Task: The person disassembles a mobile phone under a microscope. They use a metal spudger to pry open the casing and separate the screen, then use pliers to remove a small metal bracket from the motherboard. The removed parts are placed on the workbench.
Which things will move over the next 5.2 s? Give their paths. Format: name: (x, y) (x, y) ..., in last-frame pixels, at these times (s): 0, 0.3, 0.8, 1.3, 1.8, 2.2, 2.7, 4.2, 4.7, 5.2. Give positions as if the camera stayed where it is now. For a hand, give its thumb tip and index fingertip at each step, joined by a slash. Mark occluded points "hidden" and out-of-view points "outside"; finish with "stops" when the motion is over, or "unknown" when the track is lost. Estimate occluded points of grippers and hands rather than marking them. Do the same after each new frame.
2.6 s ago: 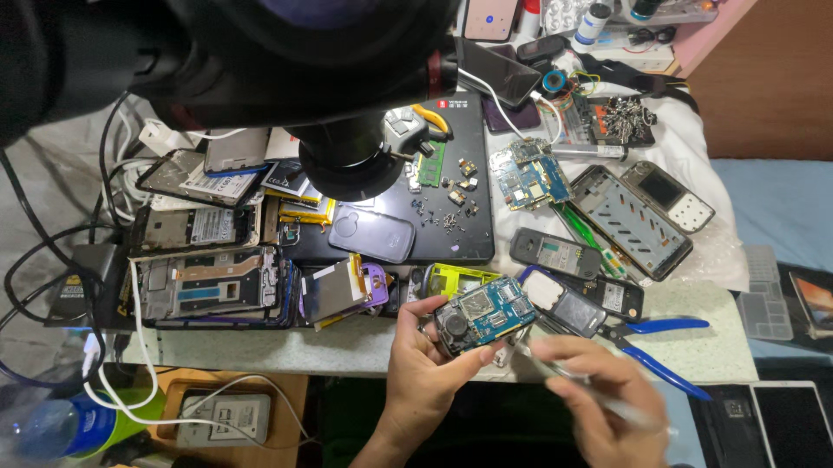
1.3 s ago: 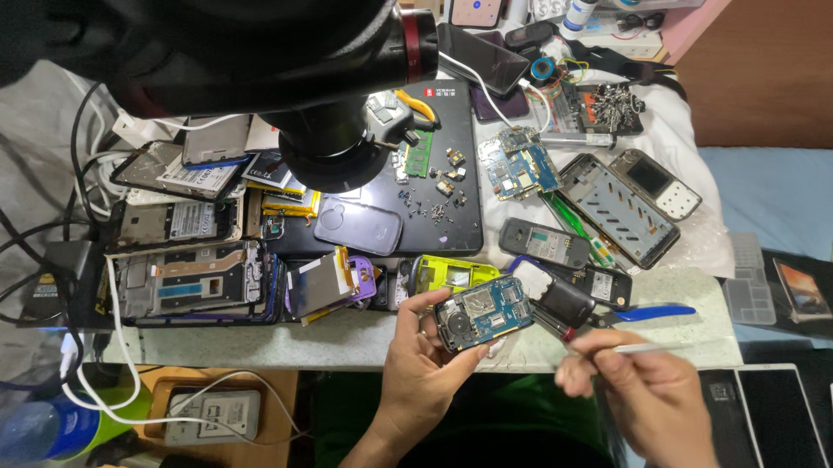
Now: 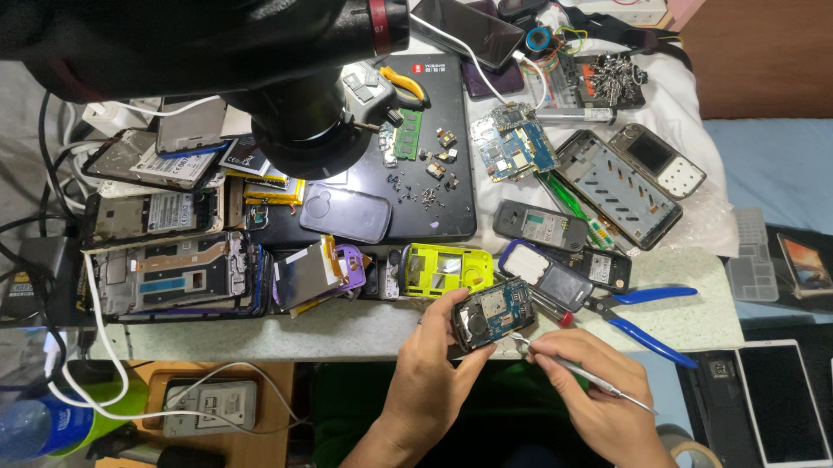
metal spudger: (586, 374) (587, 374) (571, 385) (567, 407) (541, 418) (550, 388) (581, 355) (569, 310) (572, 303) (574, 316)
left hand: (491, 347)/(463, 293) (492, 348)/(463, 292) (494, 349)/(466, 293) (498, 347)/(466, 291) (487, 347)/(458, 290) (486, 347)/(455, 290) (488, 353)/(464, 290) (477, 360)/(469, 294) stops
right hand: (541, 361)/(538, 342) (541, 363)/(538, 345) (528, 371)/(527, 351) (525, 372)/(526, 354) (510, 369)/(518, 361) (525, 369)/(526, 355) (533, 349)/(528, 338) (533, 328)/(519, 327) (536, 316)/(526, 318) (543, 325)/(533, 322)

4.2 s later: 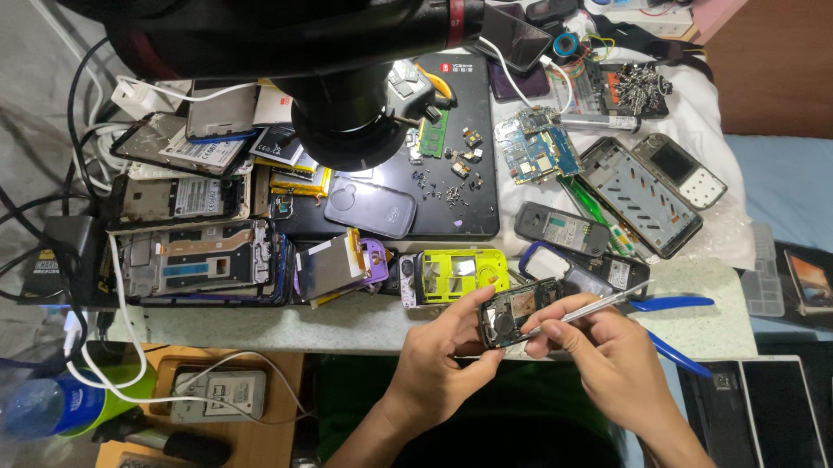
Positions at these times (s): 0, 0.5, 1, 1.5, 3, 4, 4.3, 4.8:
blue phone circuit board with LCD screen: (521, 309) (520, 308) (521, 303) (524, 304) (500, 289) (514, 292) stops
metal spudger: (588, 308) (590, 302) (593, 314) (606, 331) (562, 415) (562, 419) (558, 414) (609, 421)
black phone front frame: (518, 313) (517, 311) (518, 306) (522, 307) (497, 293) (512, 295) stops
small black speaker module: (498, 320) (496, 317) (494, 312) (497, 316) (470, 307) (477, 309) (479, 308) (479, 316)
left hand: (498, 355)/(491, 290) (500, 352)/(486, 285) (500, 350)/(484, 282) (500, 350)/(488, 284) (488, 339)/(455, 286) (494, 342)/(467, 288) (494, 342)/(470, 293) (497, 350)/(467, 289)
right hand: (552, 325)/(537, 324) (555, 314)/(544, 316) (562, 322)/(551, 319) (559, 338)/(550, 326) (521, 356)/(530, 345) (526, 361)/(535, 357) (522, 363)/(535, 360) (551, 368)/(563, 357)

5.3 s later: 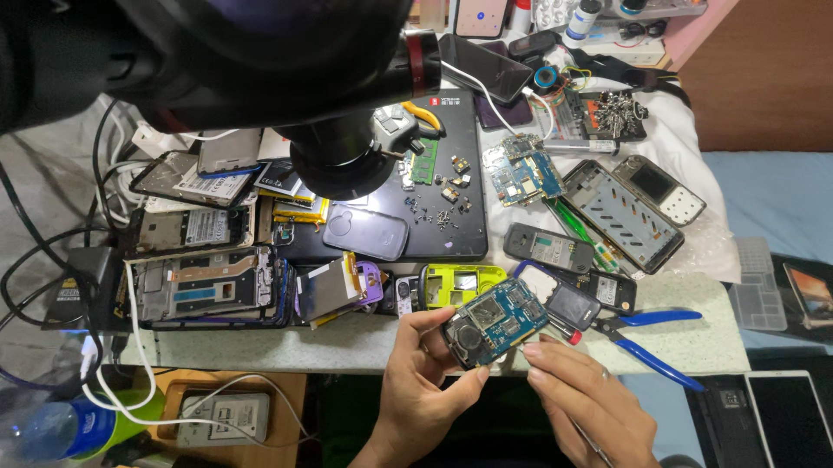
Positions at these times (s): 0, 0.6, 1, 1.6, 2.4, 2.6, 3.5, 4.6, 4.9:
blue phone circuit board with LCD screen: (498, 321) (496, 321) (499, 327) (503, 333) (578, 296) (585, 289) (522, 295) (494, 319) (488, 303)
metal spudger: (583, 434) (588, 432) (577, 339) (591, 330) (663, 309) (673, 311) (608, 306) (522, 420) (566, 364)
black phone front frame: (495, 324) (489, 323) (493, 326) (497, 332) (460, 308) (423, 291) (448, 300) (425, 298) (425, 298)
small black speaker module: (467, 339) (461, 338) (467, 342) (470, 347) (541, 290) (548, 281) (486, 292) (488, 280) (477, 263)
left hand: (482, 372)/(454, 313) (476, 366)/(452, 309) (473, 364)/(457, 312) (473, 363)/(459, 314) (455, 348)/(433, 289) (430, 332)/(398, 277) (444, 335)/(409, 275) (459, 304)/(483, 284) (450, 292)/(474, 271)
right hand: (531, 380)/(535, 367) (546, 393)/(549, 381) (544, 337)/(551, 321) (547, 338)/(545, 320) (611, 314)/(614, 302) (623, 311)/(627, 296) (562, 313)/(566, 301) (516, 372)/(514, 355) (518, 349)/(542, 314)

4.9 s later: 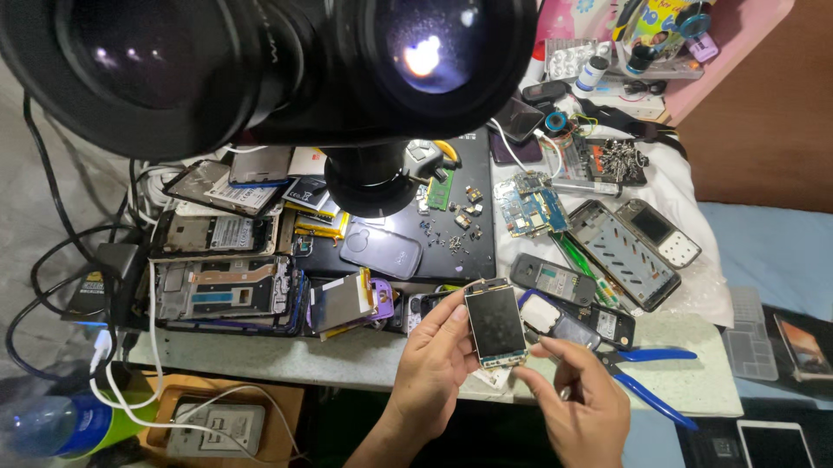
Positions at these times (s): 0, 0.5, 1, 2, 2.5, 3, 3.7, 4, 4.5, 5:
blue phone circuit board with LCD screen: (496, 324) (493, 325) (496, 343) (492, 363) (493, 365) (488, 366) (490, 374) (497, 364) (484, 362) (497, 362)
metal spudger: (568, 389) (559, 361) (589, 349) (571, 306) (544, 319) (546, 317) (547, 315) (555, 309) (559, 322) (570, 344)
small black speaker module: (488, 285) (493, 287) (509, 309) (512, 329) (507, 331) (504, 328) (508, 335) (514, 333) (518, 331) (531, 350)
left hand: (461, 311)/(484, 292) (460, 307)/(489, 285) (469, 322)/(501, 300) (470, 333)/(509, 336) (471, 335)/(513, 341) (465, 333)/(511, 340) (468, 335)/(516, 348) (480, 355)/(504, 349) (495, 379)/(495, 347) (508, 386)/(491, 321)
right hand: (521, 372)/(546, 339) (516, 371)/(518, 357) (539, 350)/(542, 337) (536, 316)/(530, 315) (520, 332)/(512, 324) (522, 328)/(508, 326) (521, 328)/(509, 329) (531, 319)/(523, 323) (535, 321)/(534, 313) (545, 340)/(547, 326)

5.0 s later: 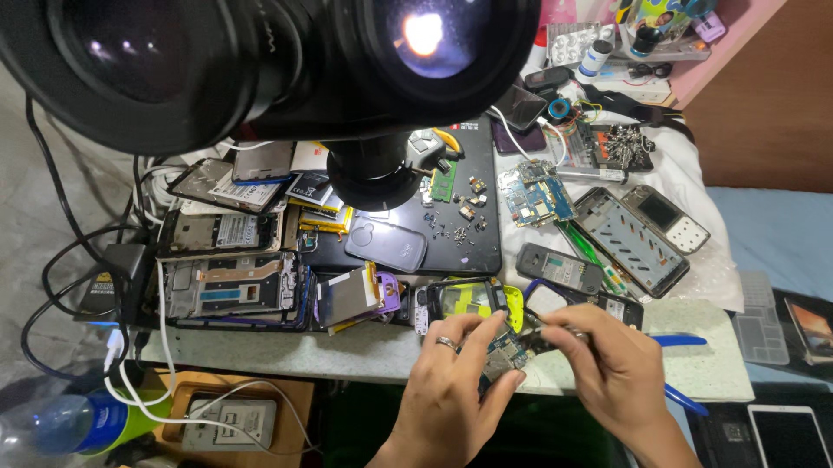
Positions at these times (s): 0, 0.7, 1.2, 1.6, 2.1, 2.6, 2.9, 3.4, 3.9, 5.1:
blue phone circuit board with LCD screen: (502, 354) (493, 340) (420, 311) (444, 324) (492, 315) (500, 325) (503, 327) (488, 343) (469, 353) (482, 372)
metal spudger: (577, 334) (565, 338) (572, 333) (496, 287) (530, 325) (545, 318) (545, 321) (539, 333) (608, 332) (608, 324)
small black speaker module: (538, 341) (524, 357) (530, 339) hidden hidden hidden hidden hidden (498, 306) (498, 306)
left hand: (515, 377)/(496, 313) (501, 359)/(483, 305) (447, 324)/(415, 278) (407, 301)/(460, 302) (492, 341)/(487, 290) (501, 353)/(501, 303) (496, 351)/(502, 307) (472, 332)/(495, 301) (438, 315)/(490, 303) (448, 325)/(504, 334)
right hand: (551, 331)/(553, 316) (536, 362)/(532, 358) (532, 351)/(536, 341) (489, 300)/(494, 290) (492, 366)/(503, 301) (504, 360)/(508, 303) (506, 364)/(511, 306) (497, 377)/(507, 317) (623, 317)/(571, 312) (562, 339)/(559, 327)

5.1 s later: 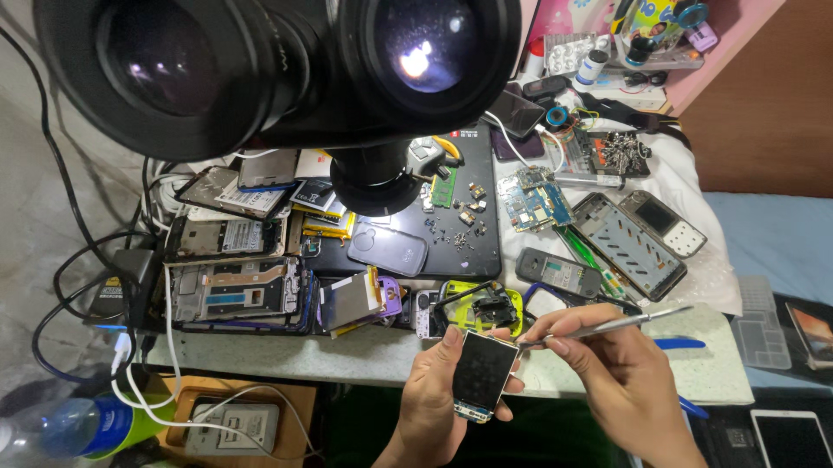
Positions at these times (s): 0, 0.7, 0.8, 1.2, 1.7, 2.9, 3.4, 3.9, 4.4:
blue phone circuit board with LCD screen: (483, 374) (486, 379) (487, 380) (490, 380) (493, 384) (498, 391) (499, 390) (496, 391) (502, 398)
metal spudger: (607, 326) (594, 318) (595, 318) (603, 328) (618, 337) (612, 336) (591, 331) (585, 342) (594, 357)
left hand: (448, 327)/(504, 337) (456, 333)/(510, 345) (456, 334)/(510, 345) (458, 335)/(511, 344) (457, 337)/(512, 346) (465, 347)/(519, 357) (469, 342)/(522, 352) (466, 338)/(524, 348) (479, 349)/(531, 347)
right hand: (561, 342)/(558, 329) (562, 338)/(558, 328) (564, 338)/(558, 326) (569, 341)/(561, 329) (569, 353)/(565, 339) (569, 359)/(564, 354) (568, 348)/(560, 348) (564, 354)/(552, 347) (548, 376)/(542, 363)

